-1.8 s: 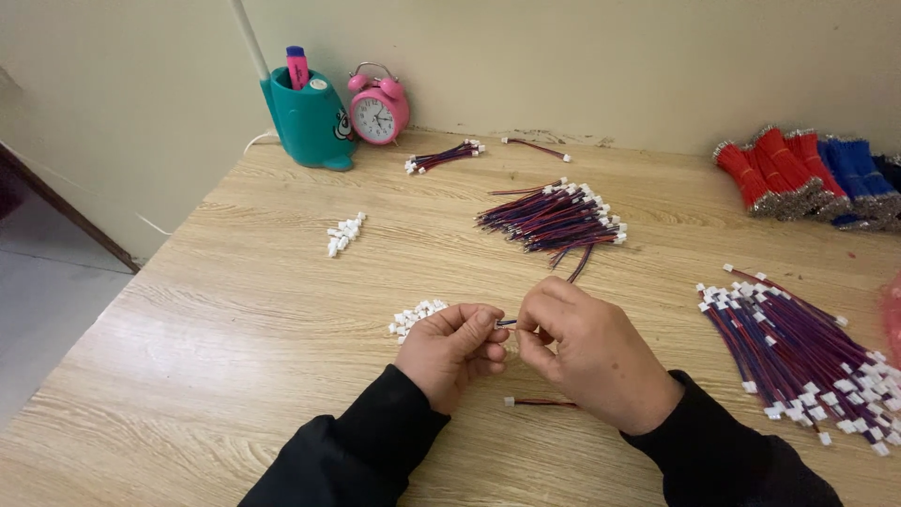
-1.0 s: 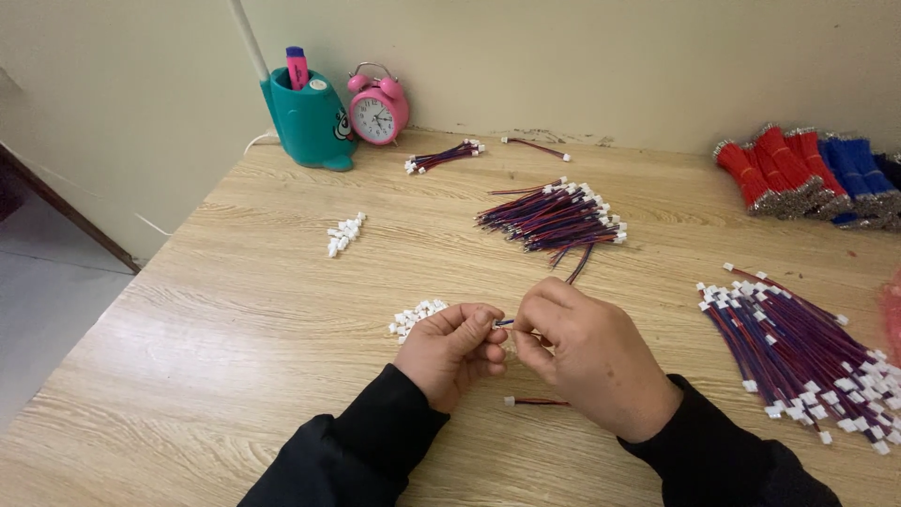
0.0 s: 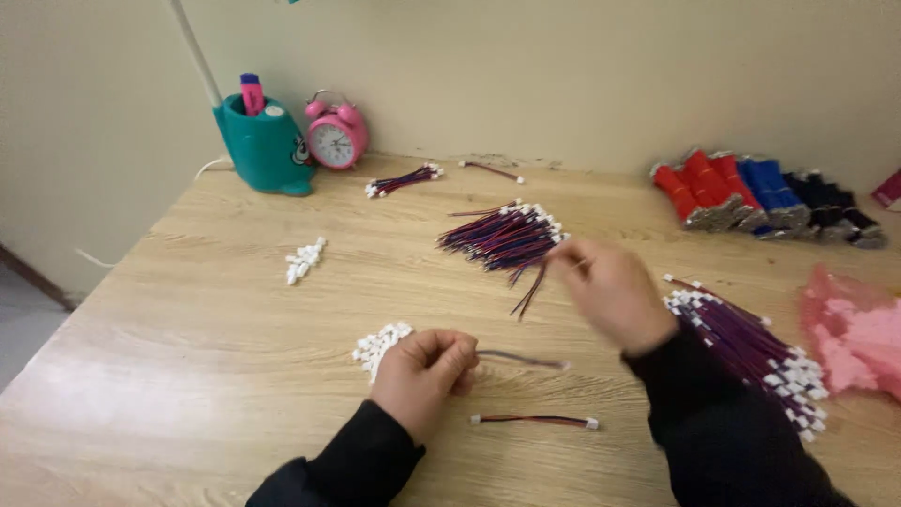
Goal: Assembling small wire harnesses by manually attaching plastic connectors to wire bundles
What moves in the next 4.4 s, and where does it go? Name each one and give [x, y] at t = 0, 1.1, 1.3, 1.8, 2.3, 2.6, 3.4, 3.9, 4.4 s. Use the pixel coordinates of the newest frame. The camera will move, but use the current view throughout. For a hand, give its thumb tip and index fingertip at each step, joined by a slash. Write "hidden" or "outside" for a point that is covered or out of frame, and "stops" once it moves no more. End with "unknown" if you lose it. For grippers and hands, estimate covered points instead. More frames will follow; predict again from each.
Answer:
red, blue and black wire harness: [521, 359] [509, 404] stops
red, blue and black wire harness: hidden [517, 280] [464, 330] [489, 329] [487, 332] [468, 337] [468, 323] [465, 329] [464, 332]
left hand: [470, 342]/[472, 354] [447, 334]/[446, 307] [467, 345]/[454, 304] [463, 343]/[469, 350] [455, 342]/[458, 349] [460, 340]/[465, 347] [450, 328]/[453, 331] stops
right hand: [555, 264]/[549, 263] [553, 265]/[553, 271] [489, 323]/[485, 324] [506, 322]/[508, 335] [485, 329]/[483, 311] [469, 337]/[480, 346] [473, 324]/[485, 342] [469, 331]/[473, 341] [470, 333]/[476, 343]

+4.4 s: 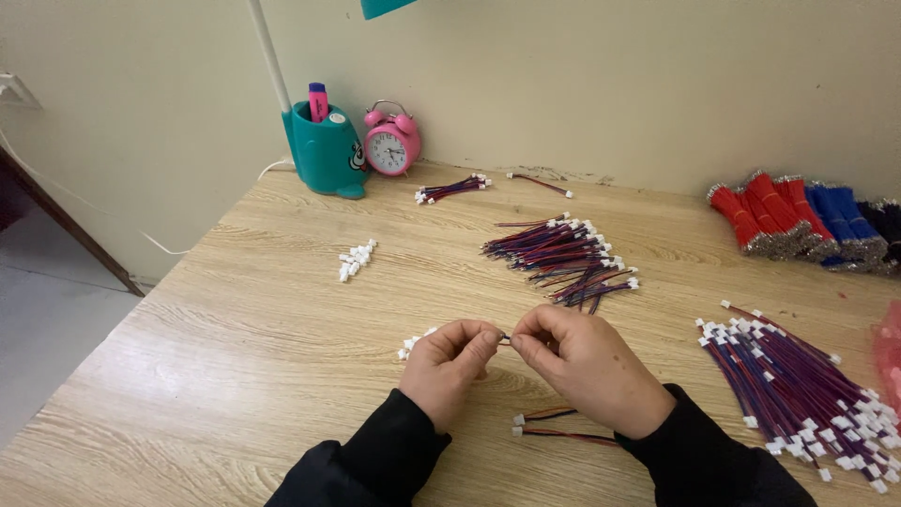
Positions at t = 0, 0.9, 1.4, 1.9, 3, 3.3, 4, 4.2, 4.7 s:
red, blue and black wire harness: [508, 339] [508, 339] [509, 342] [528, 350] [525, 353] stops
left hand: [495, 334]/[497, 342] [488, 328]/[496, 332] [492, 332]/[494, 340] [456, 346]/[448, 325] [476, 320]/[487, 315] [477, 324]/[486, 322] [480, 329]/[488, 325] stops

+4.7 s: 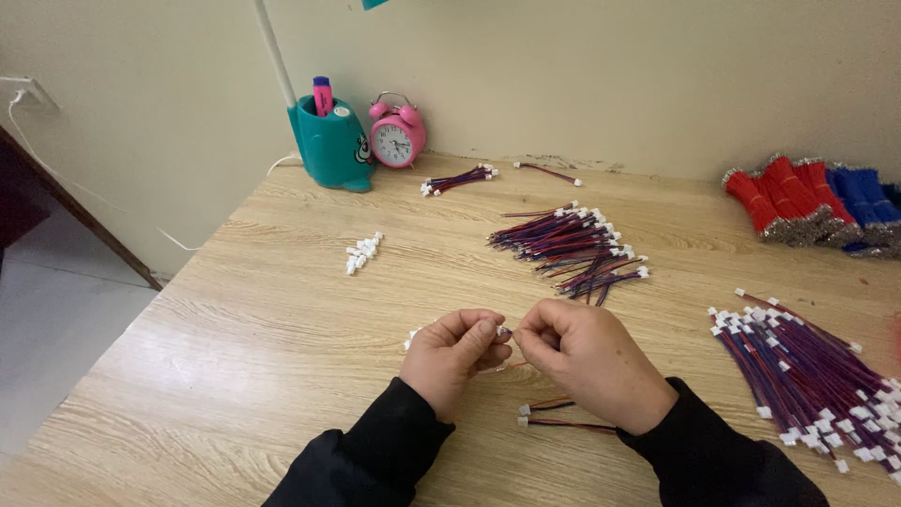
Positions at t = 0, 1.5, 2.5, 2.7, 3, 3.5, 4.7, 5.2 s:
red, blue and black wire harness: [524, 345] [535, 333] [533, 336] [530, 338] [522, 336] [572, 380] stops
left hand: [490, 325]/[498, 320] [485, 321]/[491, 317] [484, 322]/[493, 321] [484, 323]/[492, 320] [488, 324]/[491, 322] [524, 360]/[516, 375] [543, 352]/[538, 353] [549, 323]/[534, 323]
right hand: [520, 337]/[530, 352] [519, 334]/[528, 343] [518, 335]/[530, 342] [515, 333]/[524, 340] [511, 334]/[518, 340] [652, 268]/[651, 271] [611, 271]/[617, 274] [609, 281]/[623, 282]

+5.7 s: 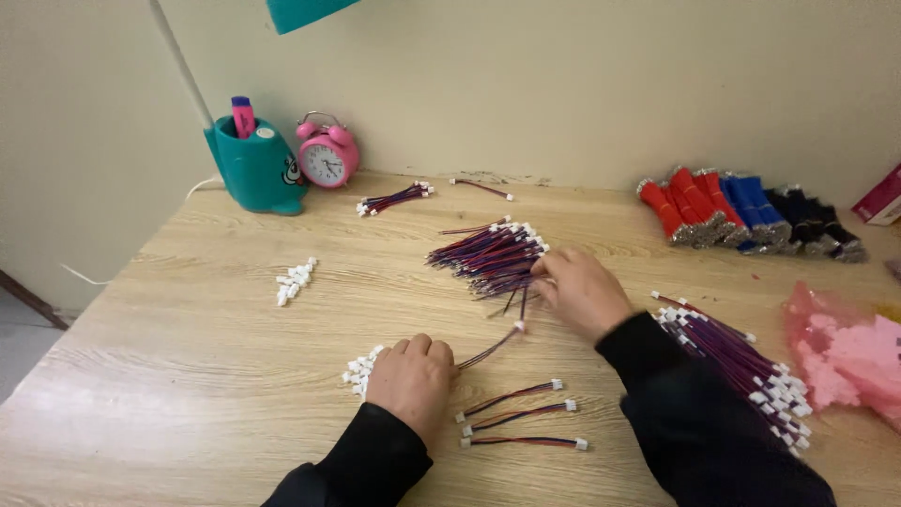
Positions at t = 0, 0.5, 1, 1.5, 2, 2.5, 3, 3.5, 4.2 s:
red, blue and black wire harness: [487, 351] [460, 351] [445, 361] [503, 352] [485, 341] [494, 333] [481, 350] [495, 339] [485, 337]
left hand: [455, 368]/[440, 365] [426, 365]/[405, 362] [459, 372]/[457, 350] [458, 361]/[461, 374] [480, 338]/[491, 343] [468, 343]/[470, 352] [466, 354]/[468, 362] [446, 333]/[454, 337] [466, 343]/[463, 348]
right hand: [531, 284]/[535, 281] [515, 334]/[489, 327] [480, 356]/[467, 333] [562, 333]/[552, 317] [497, 337]/[490, 308] [520, 322]/[512, 298] [488, 350]/[488, 328] [500, 339]/[507, 354] [496, 338]/[497, 349]

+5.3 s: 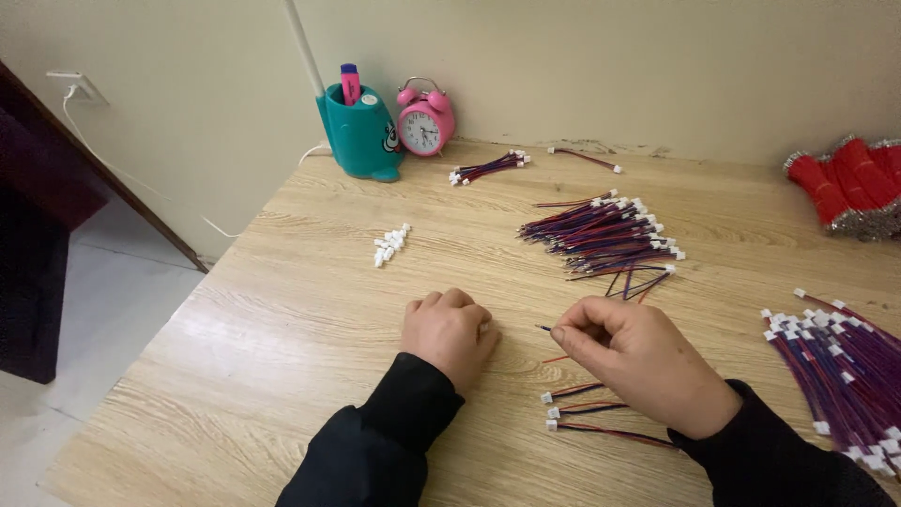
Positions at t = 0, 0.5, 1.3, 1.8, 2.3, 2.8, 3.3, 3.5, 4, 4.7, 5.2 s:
small white plastic connector: hidden hidden [508, 312] [529, 322] [530, 326] [534, 334] [536, 333] [543, 333] [537, 330] [528, 326] [535, 334]
left hand: [490, 325]/[482, 327] [491, 326]/[493, 324] [502, 309]/[510, 297] [525, 328]/[528, 303] [523, 324]/[540, 315] [526, 329]/[545, 324] [525, 328]/[541, 320] [535, 335]/[544, 333] [537, 328]/[540, 337] [520, 322]/[525, 314] [527, 325]/[534, 325]

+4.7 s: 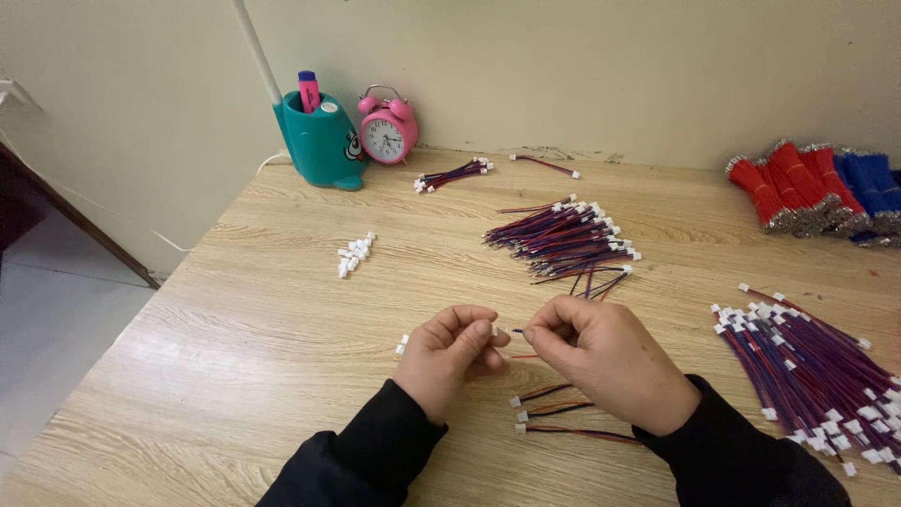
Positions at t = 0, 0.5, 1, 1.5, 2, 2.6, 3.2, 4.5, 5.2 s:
red, blue and black wire harness: [532, 344] [528, 350] [527, 349] [523, 348] [520, 346] [538, 338] [539, 336] [580, 391] [579, 389]
red, blue and black wire harness: hidden hidden hidden hidden hidden hidden hidden [591, 292] [618, 284]
small white plastic connector: [494, 331] [501, 338] [504, 338] [503, 335] [507, 339] [495, 332] [495, 332] hidden [524, 405]
left hand: [486, 327]/[492, 319] [493, 330]/[500, 330] [494, 332]/[502, 327] [494, 328]/[499, 326] [501, 334]/[506, 335] [490, 324]/[497, 321] [489, 324]/[496, 322] [540, 387]/[536, 392] [510, 343]/[509, 316]
right hand: [531, 333]/[536, 349] [528, 341]/[535, 359] [529, 340]/[537, 356] [527, 342]/[534, 354] [526, 340]/[530, 352] [522, 344]/[531, 348] [526, 338]/[534, 343] [632, 280]/[616, 264] [642, 293]/[647, 290]

